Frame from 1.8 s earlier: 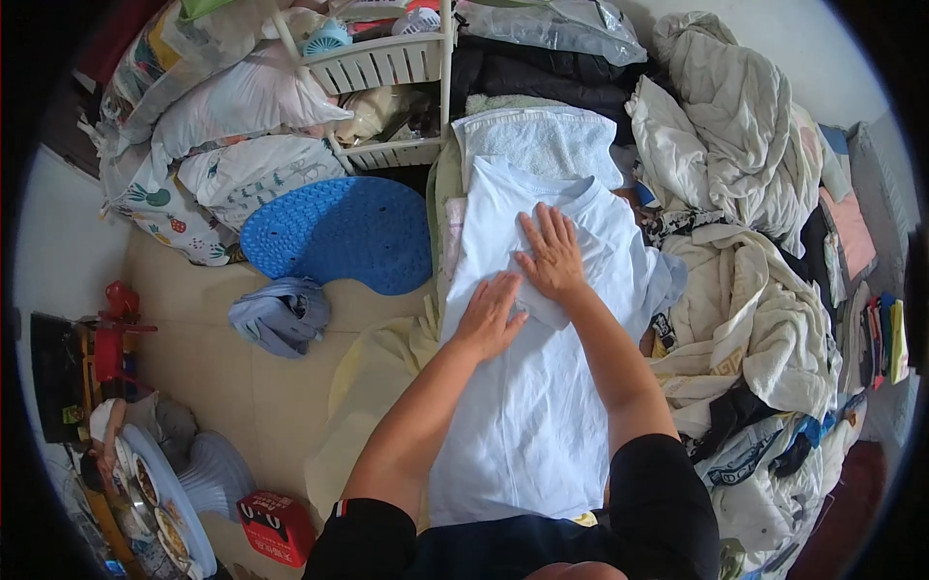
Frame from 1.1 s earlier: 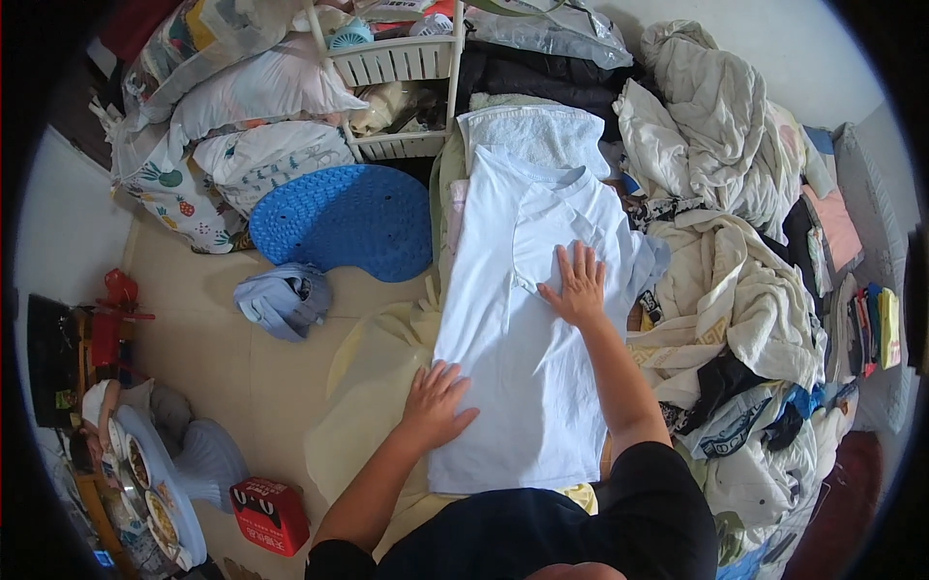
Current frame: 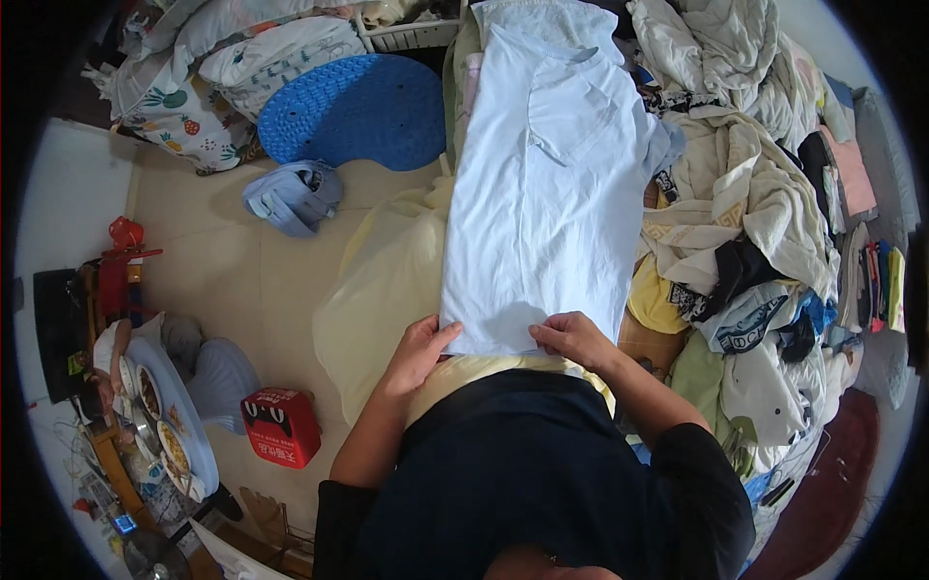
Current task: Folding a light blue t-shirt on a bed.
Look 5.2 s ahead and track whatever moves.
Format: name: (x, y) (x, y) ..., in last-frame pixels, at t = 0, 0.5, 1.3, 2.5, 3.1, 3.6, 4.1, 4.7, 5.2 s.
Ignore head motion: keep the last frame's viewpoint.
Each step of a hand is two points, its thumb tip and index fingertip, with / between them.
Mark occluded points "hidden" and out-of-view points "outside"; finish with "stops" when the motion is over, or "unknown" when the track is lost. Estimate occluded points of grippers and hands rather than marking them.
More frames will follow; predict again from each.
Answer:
left hand: (458, 324)/(464, 325) (453, 334)/(452, 329) (448, 343)/(439, 316) (458, 311)/(454, 297) (534, 347)/(536, 303) (539, 363)/(545, 325) unknown
right hand: (532, 331)/(540, 347) (532, 334)/(538, 349) (530, 311)/(534, 325) (531, 343)/(540, 345) (620, 337)/(628, 348) (598, 343)/(612, 360) (613, 333)/(616, 342) (653, 335)/(647, 322) (572, 329)/(574, 286)

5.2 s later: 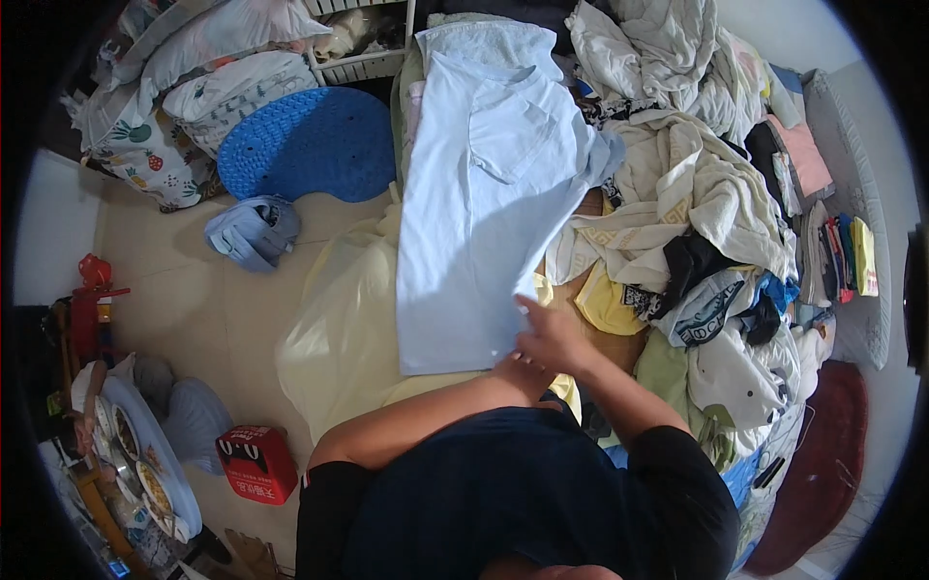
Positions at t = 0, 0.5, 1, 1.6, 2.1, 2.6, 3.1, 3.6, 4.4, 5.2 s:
light blue t-shirt: (483, 210) (482, 201) (494, 196) (483, 194) (488, 193) (488, 198) (488, 195) (474, 191) (472, 199) (476, 186)
left hand: (558, 406)/(555, 365) (477, 334)/(474, 322) (477, 334)/(472, 293) (475, 337)/(474, 305) (475, 340)/(483, 327) (475, 338)/(483, 330) (480, 342)/(490, 331) (478, 359)/(486, 338) (450, 344)/(456, 319) (445, 161)/(433, 155)
right hand: (526, 338)/(523, 297) (486, 354)/(482, 312) (587, 220)/(583, 214) (594, 174)/(600, 174) (611, 161)/(612, 167) (599, 210)/(603, 210) (624, 166)/(624, 170) (461, 116)/(455, 112) (530, 115)/(527, 107) (560, 95)/(561, 90)

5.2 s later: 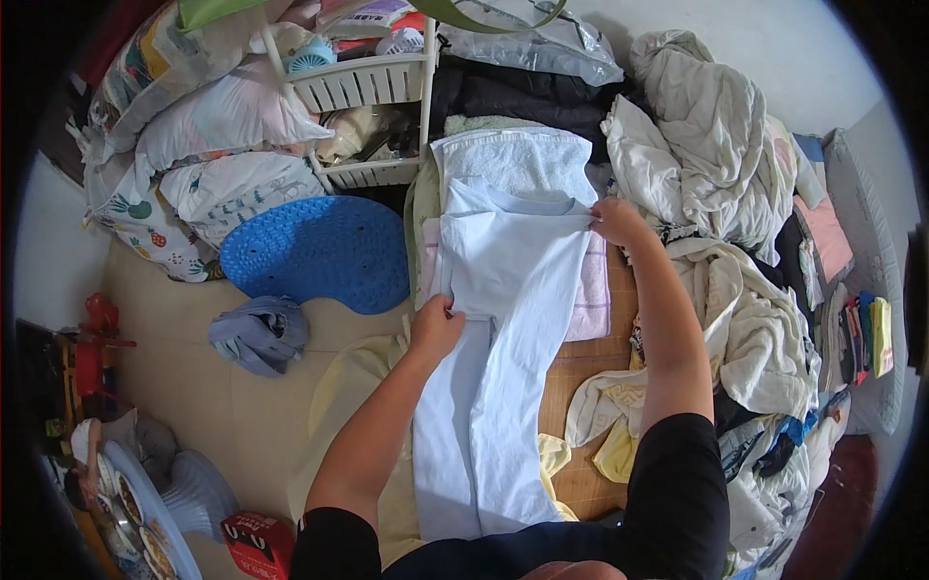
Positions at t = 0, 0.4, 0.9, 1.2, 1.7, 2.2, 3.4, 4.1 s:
light blue t-shirt: (496, 341) (498, 341) (498, 340) (491, 340) (498, 339) (498, 338) (510, 323) (506, 324)
left hand: (464, 314)/(450, 303) (459, 320)/(452, 320) (462, 314)/(448, 317) (458, 306)/(448, 311) (444, 295)/(432, 284) (491, 286)/(469, 235) (447, 191)/(437, 195) (443, 359)/(436, 337)
right hand: (593, 227)/(595, 218) (600, 233)/(600, 228) (474, 230)/(477, 217) (483, 211)/(485, 203) (554, 222)/(560, 207) (597, 236)/(595, 224) (585, 182)/(587, 187) (584, 332)/(598, 318)

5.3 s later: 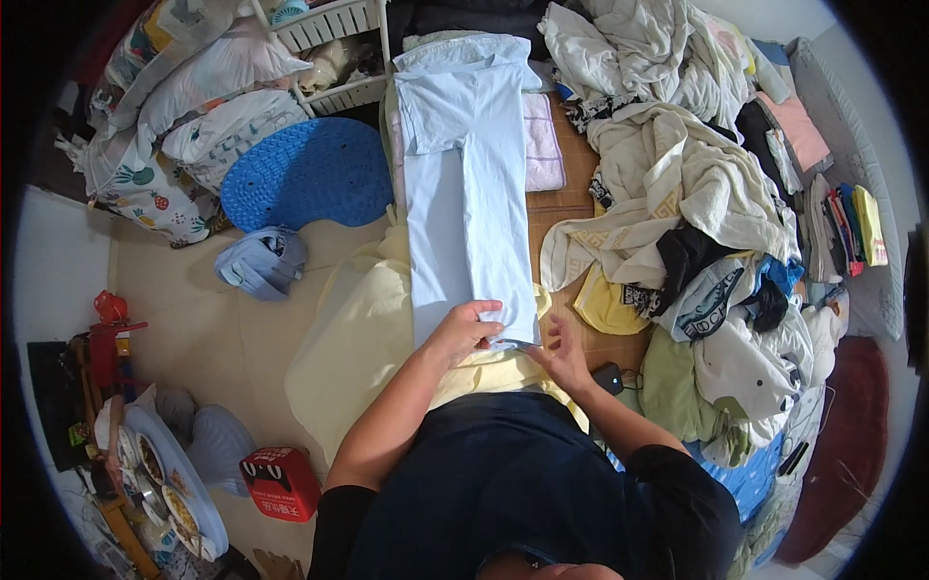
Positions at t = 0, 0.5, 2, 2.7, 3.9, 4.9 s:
left hand: (501, 327)/(503, 308) (514, 326)/(517, 303) (479, 324)/(469, 308) (457, 356)/(457, 334) (430, 331)/(417, 303) (420, 325)/(427, 316)
right hand: (531, 351)/(553, 318) (511, 344)/(544, 309) (528, 288)/(525, 267) (469, 297)/(466, 265) (544, 321)/(541, 327) (554, 308)/(549, 300)

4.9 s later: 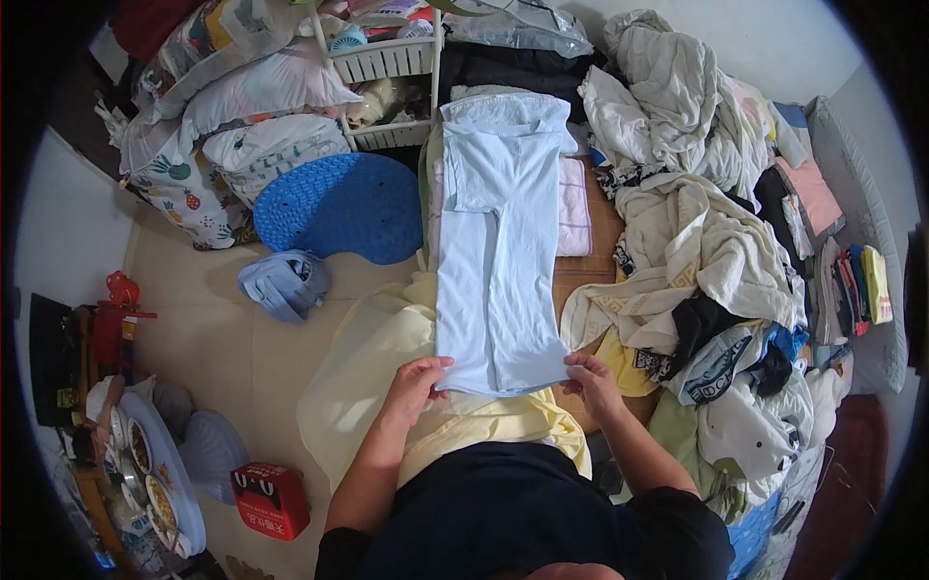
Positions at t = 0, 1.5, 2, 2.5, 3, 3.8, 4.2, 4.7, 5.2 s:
light blue t-shirt: (498, 254) (498, 220) (499, 214) (499, 212) (497, 214) (501, 213) stops
left hand: (444, 371)/(451, 363) (451, 234)/(441, 223) (446, 222)/(441, 217) (472, 251)/(469, 233) (503, 295)/(509, 266) (508, 301)/(512, 270) (503, 294)/(506, 259) (490, 266)/(486, 230) (498, 258)/(492, 220)
right hand: (571, 367)/(567, 359) (553, 229)/(552, 227) (560, 219)/(555, 217) (521, 220)/(542, 206) (511, 231)/(520, 218) (519, 212)/(519, 196) (546, 235)/(554, 210) (547, 226)/(557, 230) (562, 215)/(570, 217)

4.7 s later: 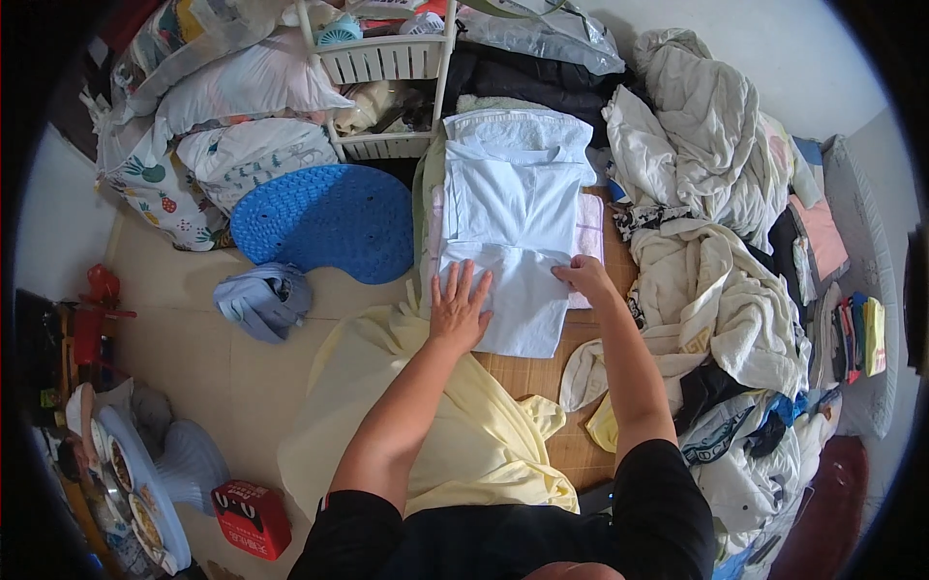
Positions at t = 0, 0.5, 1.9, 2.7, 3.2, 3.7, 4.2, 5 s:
light blue t-shirt: (507, 249) (509, 247) (503, 245) (504, 251) (509, 250) (509, 289) (508, 324) (516, 264)
left hand: (488, 314)/(487, 274) (498, 307)/(495, 264) (445, 325)/(426, 312) (445, 341)/(434, 347) (444, 326)/(437, 332) (434, 363)/(433, 374) (435, 385)/(431, 395) (475, 245)/(464, 222)
right hand: (554, 270)/(564, 272) (572, 258)/(579, 259) (543, 337)/(547, 339) (552, 344)/(551, 348) (547, 338)/(548, 341) (566, 376)/(564, 377) (587, 390)/(582, 378) (577, 233)/(582, 225)

